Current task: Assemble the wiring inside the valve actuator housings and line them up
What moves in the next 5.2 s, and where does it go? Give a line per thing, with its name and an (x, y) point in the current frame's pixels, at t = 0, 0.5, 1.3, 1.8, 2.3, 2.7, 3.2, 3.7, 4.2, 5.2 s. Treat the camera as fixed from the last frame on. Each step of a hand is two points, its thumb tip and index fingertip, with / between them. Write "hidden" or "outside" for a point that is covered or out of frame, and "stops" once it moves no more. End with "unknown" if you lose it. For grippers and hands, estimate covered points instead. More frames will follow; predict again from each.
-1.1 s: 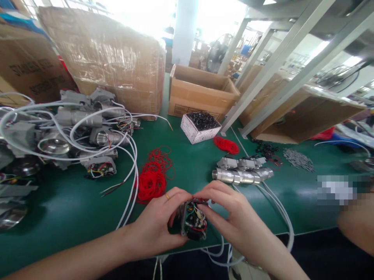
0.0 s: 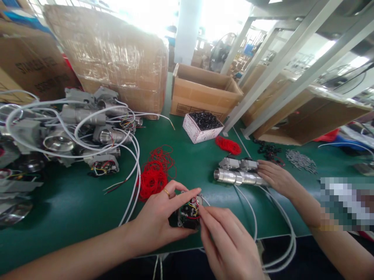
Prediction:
valve actuator with open gray housing and cable: (188, 213) (181, 215) (189, 219) (188, 218) (186, 209) (186, 208) (185, 212) (184, 217) (185, 220) (186, 222)
thin red rubber sealing ring: hidden hidden (163, 158) (161, 150) (180, 166) (198, 178) (186, 236) (186, 209) (187, 213) (188, 216)
left hand: (192, 227)/(201, 191) (191, 227)/(193, 197) (189, 247)/(188, 205) (191, 250)/(192, 201) (192, 238)/(189, 192) (188, 209)/(188, 192) (179, 190)/(189, 195) (181, 195)/(189, 202) (184, 203)/(190, 204) (184, 201)/(189, 207)
right hand: (206, 221)/(192, 212) (182, 217)/(176, 213) (169, 163)/(165, 164) (169, 142)/(170, 144) (184, 160)/(188, 159) (204, 179)/(211, 179) (190, 240)/(202, 238) (193, 200)/(195, 209) (193, 201)/(195, 207) (188, 200)/(193, 202)

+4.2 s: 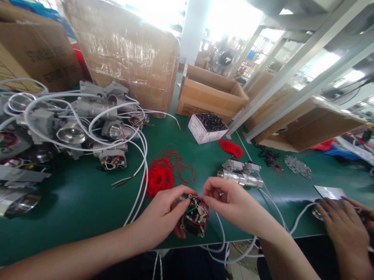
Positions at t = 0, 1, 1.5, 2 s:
valve actuator with open gray housing and cable: (195, 216) (195, 218) (195, 207) (195, 202)
thin red rubber sealing ring: (196, 210) (197, 213) (196, 205) (197, 201)
right hand: (202, 198)/(205, 205) (197, 198)/(202, 200) (206, 215)/(206, 199) (209, 213)/(202, 202)

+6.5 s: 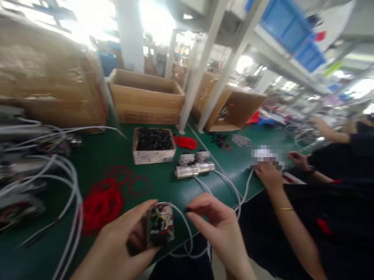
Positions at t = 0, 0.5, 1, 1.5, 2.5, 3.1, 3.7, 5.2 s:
valve actuator with open gray housing and cable: (159, 224) (169, 233) (171, 234) (168, 235) (164, 186) (187, 172) (183, 174) (183, 174)
steel valve with gray actuator and cable: (186, 166) (186, 166) (186, 166) (186, 166) (186, 166) (203, 164) (203, 170) (203, 170)
steel valve with gray actuator and cable: (204, 163) (204, 163) (204, 163) (204, 163) (203, 163) (214, 159) stops
thin red rubber sealing ring: (161, 222) (173, 228) (175, 228) (172, 227) (164, 175) hidden hidden hidden
small black plastic piece: (188, 210) (172, 233) (171, 232) hidden hidden hidden hidden hidden
left hand: (157, 245)/(161, 210) (159, 247)/(175, 220) (160, 246)/(177, 218) (162, 245)/(176, 217) (173, 180)/(166, 175) (182, 158)/(178, 157) (130, 195)/(133, 196) unknown
right hand: (186, 214)/(186, 212) (178, 235)/(170, 239) (177, 238)/(167, 238) (175, 229)/(169, 247) (188, 177)/(178, 171) (208, 177)/(198, 170) (157, 156)/(157, 159) (100, 241)/(89, 231)

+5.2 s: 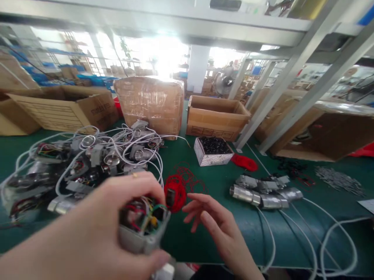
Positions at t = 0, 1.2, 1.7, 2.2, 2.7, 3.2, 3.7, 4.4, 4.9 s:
valve actuator with open gray housing and cable: hidden (214, 229) (215, 230) (215, 229) (212, 229) (213, 239) (214, 244) (217, 247) (215, 244)
right hand: (198, 208)/(186, 200) (226, 235)/(223, 220) (209, 242)/(217, 215) (209, 242)/(214, 214) (210, 247)/(213, 213) (225, 228)/(226, 235) (223, 230)/(212, 219) (199, 195)/(194, 196) (202, 186)/(200, 191)

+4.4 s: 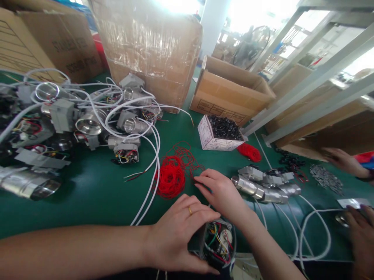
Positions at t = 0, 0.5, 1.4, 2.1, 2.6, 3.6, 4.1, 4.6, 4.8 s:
valve actuator with open gray housing and cable: (217, 243) (216, 241) (214, 224) (219, 242) stops
thin red rubber sealing ring: (198, 173) (198, 172) (252, 235) (216, 229) (219, 228) (218, 233) (218, 236) stops
left hand: (220, 274)/(222, 219) (220, 273)/(224, 215) (219, 253)/(218, 209) (216, 222)/(220, 217) (218, 217)/(222, 222) (222, 217)/(221, 224) (217, 222)/(221, 226) (219, 221)/(218, 231) (219, 221)/(219, 231)
right hand: (199, 182)/(193, 182) (205, 173)/(202, 178) (268, 233)/(275, 248) (226, 225)/(228, 235) (234, 218)/(230, 220) (233, 221)/(234, 227) (224, 221)/(226, 229) (219, 216)/(219, 224) (220, 215)/(221, 222)

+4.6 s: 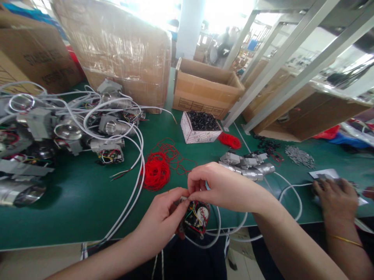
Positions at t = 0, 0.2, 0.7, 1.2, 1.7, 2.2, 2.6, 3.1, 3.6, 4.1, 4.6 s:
valve actuator with open gray housing and cable: (196, 218) (196, 217) (195, 216) (195, 214) (195, 211) (195, 209) (195, 205) (195, 205) (195, 208) (189, 196) (189, 195)
thin red rubber sealing ring: (197, 215) (197, 215) (197, 213) (197, 212) (197, 208) (197, 208) (197, 204) (197, 204) (198, 207) (191, 196) (192, 194)
left hand: (193, 199)/(196, 209) (193, 199)/(197, 208) (195, 198)/(198, 202) (194, 197)/(197, 198) (192, 211)/(196, 190) (192, 224)/(192, 190) (194, 225)/(193, 188) (193, 222)/(193, 187) (196, 225)/(199, 194) (187, 212)/(191, 182) (188, 211)/(190, 180)
right hand: (196, 196)/(194, 202) (196, 195)/(196, 200) (205, 200)/(208, 200) (203, 208)/(206, 202) (203, 220)/(200, 202) (200, 227)/(201, 201) (197, 222)/(199, 197) (199, 220)/(199, 196) (212, 165)/(207, 161) (195, 128)/(191, 129) (201, 132)/(197, 130)

